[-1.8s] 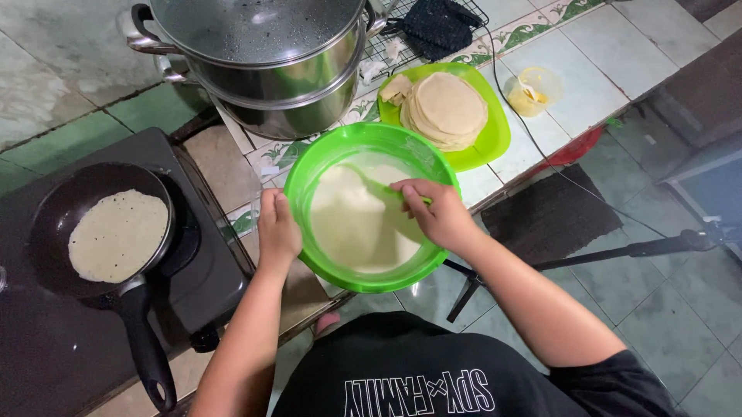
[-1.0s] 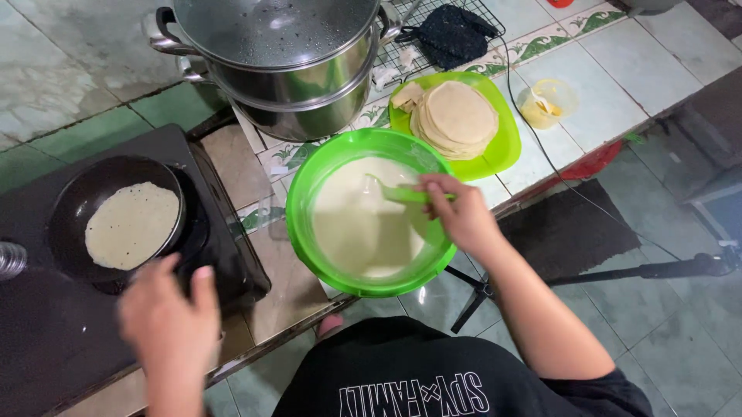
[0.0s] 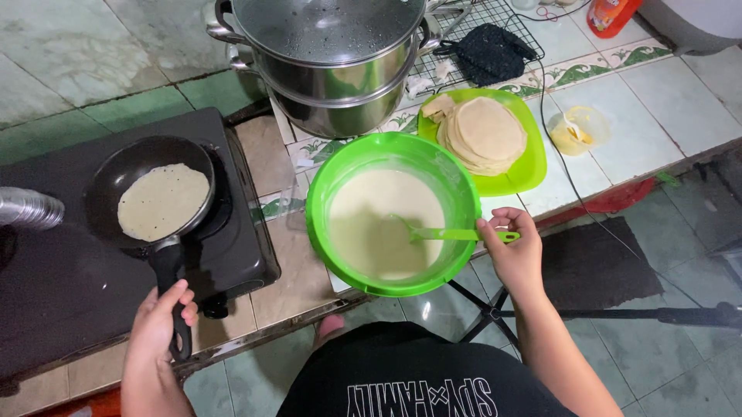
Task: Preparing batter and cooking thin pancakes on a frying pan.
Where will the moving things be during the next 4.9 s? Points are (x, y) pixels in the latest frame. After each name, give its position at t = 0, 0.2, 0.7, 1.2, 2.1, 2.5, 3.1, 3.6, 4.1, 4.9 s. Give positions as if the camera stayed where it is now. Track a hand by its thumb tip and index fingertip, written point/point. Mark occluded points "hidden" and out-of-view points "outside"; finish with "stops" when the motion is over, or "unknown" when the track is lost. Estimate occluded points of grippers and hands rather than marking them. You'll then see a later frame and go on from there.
black frying pan: (151, 193) (150, 185) (355, 84) (623, 99) (500, 125) (510, 115) (646, 60) (425, 110) (205, 116) (243, 150)
green plastic ladle: (454, 234) (457, 231) (463, 228) (463, 228) (463, 228) (463, 228) (463, 228) (463, 228) (442, 226) (443, 223)
thin cooked pancake: (163, 202) (164, 193) (354, 102) (588, 118) (496, 149) (476, 156) (490, 133) stops
left hand: (183, 285)/(182, 292) (191, 297)/(192, 308) (343, 305)/(340, 273) (506, 342)/(498, 297) (223, 279)/(234, 264) (209, 278)/(218, 264) (372, 272)/(381, 264) (459, 252)/(461, 253) (252, 273)/(263, 267) (207, 298)/(207, 294)
right hand: (482, 223)/(494, 215) (488, 223)/(501, 215) (421, 309)/(387, 296) (508, 249)/(488, 239) (549, 207)/(567, 199) (548, 206)/(566, 199) (575, 201)/(574, 199) (439, 284)/(436, 300) (459, 239)/(454, 213) (479, 230)/(474, 223)

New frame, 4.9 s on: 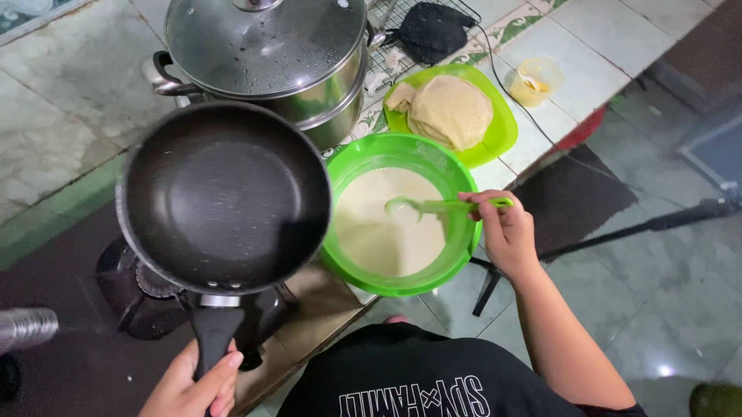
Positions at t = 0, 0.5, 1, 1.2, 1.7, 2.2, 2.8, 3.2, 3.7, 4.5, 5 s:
black frying pan: (225, 197) (271, 187) (283, 191) (287, 194) (296, 196) (339, 205) (362, 185) (338, 154) (325, 161) (336, 161) (349, 153)
green plastic ladle: (446, 206) (455, 232) (468, 220) (480, 205) (500, 190) (503, 153) (401, 162) (421, 146) (416, 174) (416, 163) (395, 123)
left hand: (238, 358)/(236, 353) (239, 342)/(239, 340) (241, 339)/(244, 338) (242, 340)/(245, 339) (247, 335)/(245, 340) (281, 321)/(269, 332) (298, 310)/(312, 312) (287, 305)/(286, 302) (272, 287)/(266, 291) (299, 261)/(276, 279) (319, 268)/(295, 291)
right hand: (484, 203)/(476, 197) (501, 223)/(493, 219) (531, 208)/(522, 204) (547, 194)/(539, 190) (578, 176)/(569, 171) (600, 121)/(590, 118) (452, 158)/(448, 149) (506, 164)/(508, 151) (489, 173)/(487, 160) (462, 187)/(455, 177) (425, 147)/(424, 131)

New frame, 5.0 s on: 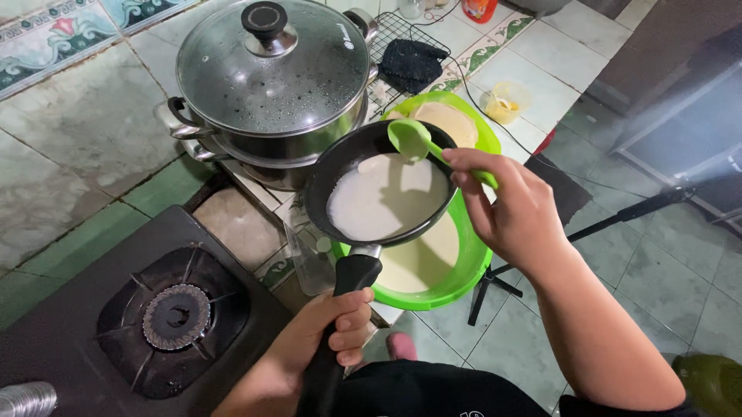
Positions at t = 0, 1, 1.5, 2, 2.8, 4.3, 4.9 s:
black frying pan: (380, 183) (379, 123) (305, 198) (217, 279) (139, 329) (151, 317) (151, 317)
green plastic ladle: (441, 153) (581, 179) (476, 238) (470, 242) (469, 259) (447, 225) (431, 252)
left hand: (363, 294)/(343, 319) (360, 332)/(356, 320) (296, 411)/(288, 404) outside outside/(206, 411) unknown
right hand: (460, 172)/(462, 158) (728, 262)/(724, 257) (573, 276)/(576, 272) (561, 275)/(562, 275) (517, 279)/(519, 275) (467, 239)/(459, 233) (468, 240)/(459, 251)

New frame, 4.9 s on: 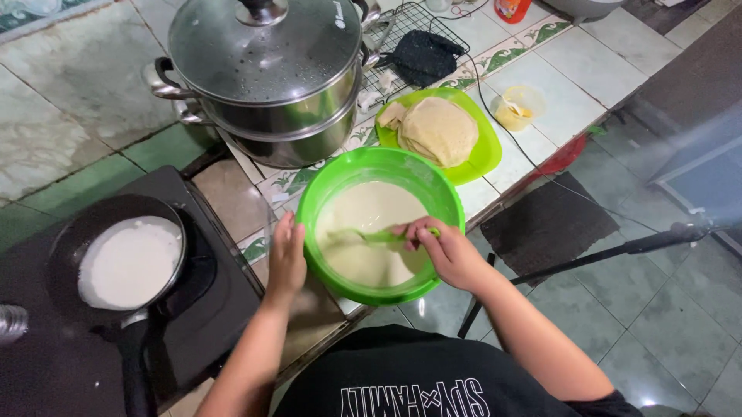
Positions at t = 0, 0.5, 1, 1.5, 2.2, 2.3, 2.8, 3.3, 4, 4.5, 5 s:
green plastic ladle: (383, 236) (406, 223) (429, 210) (437, 244) (403, 210) (398, 206) (365, 217) (360, 271) (384, 234) (399, 215) (367, 215)
left hand: (298, 227)/(294, 211) (301, 223)/(298, 208) (304, 221)/(299, 206) (303, 222)/(298, 207) (305, 220)/(303, 206) stops
right hand: (421, 230)/(412, 240) (436, 250)/(432, 247) (447, 228)/(444, 225) (465, 221)/(455, 234) (398, 248)/(410, 239) (380, 255)/(394, 245) (353, 274)/(357, 271) (386, 337)/(383, 324) (417, 253)/(410, 246) (413, 253)/(414, 254) (378, 256)/(380, 249)

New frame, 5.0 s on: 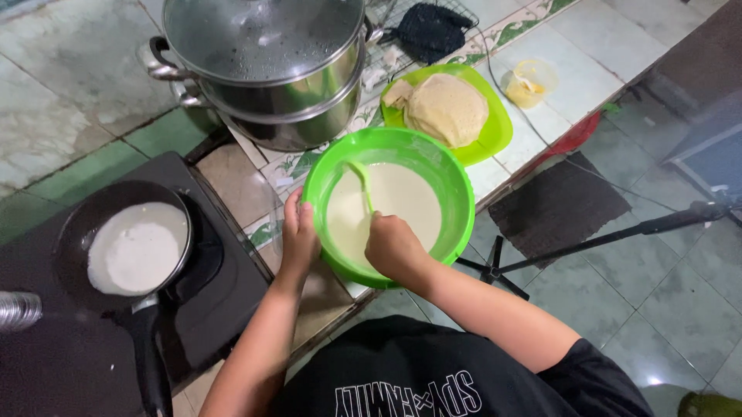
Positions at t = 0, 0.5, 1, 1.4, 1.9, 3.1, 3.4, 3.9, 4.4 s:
green plastic ladle: (368, 199) (354, 238) (401, 224) (383, 189) (359, 224) (357, 215) (358, 237) (390, 215) (363, 210)
left hand: (306, 204)/(305, 188) (303, 202)/(305, 186) (301, 205)/(296, 192) (331, 253)/(302, 228) (325, 237)/(309, 205) (337, 260)/(316, 223) (326, 244)/(318, 204) (316, 224)/(301, 191) (342, 266)/(304, 220)
right hand: (378, 242)/(381, 235) (382, 272)/(370, 260) (439, 250)/(424, 240) (403, 235)/(408, 222) (398, 271)/(402, 264) (383, 258)/(385, 249) (402, 282)/(396, 271) (426, 242)/(422, 242) (390, 254)/(393, 248)

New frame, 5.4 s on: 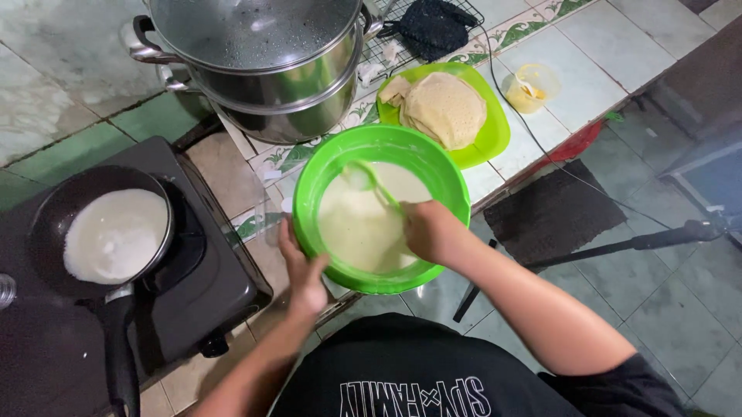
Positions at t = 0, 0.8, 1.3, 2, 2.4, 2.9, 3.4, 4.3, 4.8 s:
green plastic ladle: (385, 193) (369, 248) (396, 186) (345, 221) (373, 253) (396, 186) (352, 218) (391, 184) (353, 223)
left hand: (326, 253)/(287, 215) (309, 234)/(292, 184) (327, 252)/(281, 209) (328, 253)/(289, 203) (305, 227)/(276, 174) (326, 260)/(284, 211) (323, 250)/(287, 199) (338, 259)/(298, 214) (326, 252)/(301, 200)
right hand: (413, 229)/(408, 224) (425, 276)/(396, 267) (411, 226)/(415, 214) (380, 269)/(372, 249) (428, 282)/(393, 261) (407, 226)/(409, 220) (385, 261)/(383, 249) (407, 227)/(410, 223) (383, 262)/(371, 237)

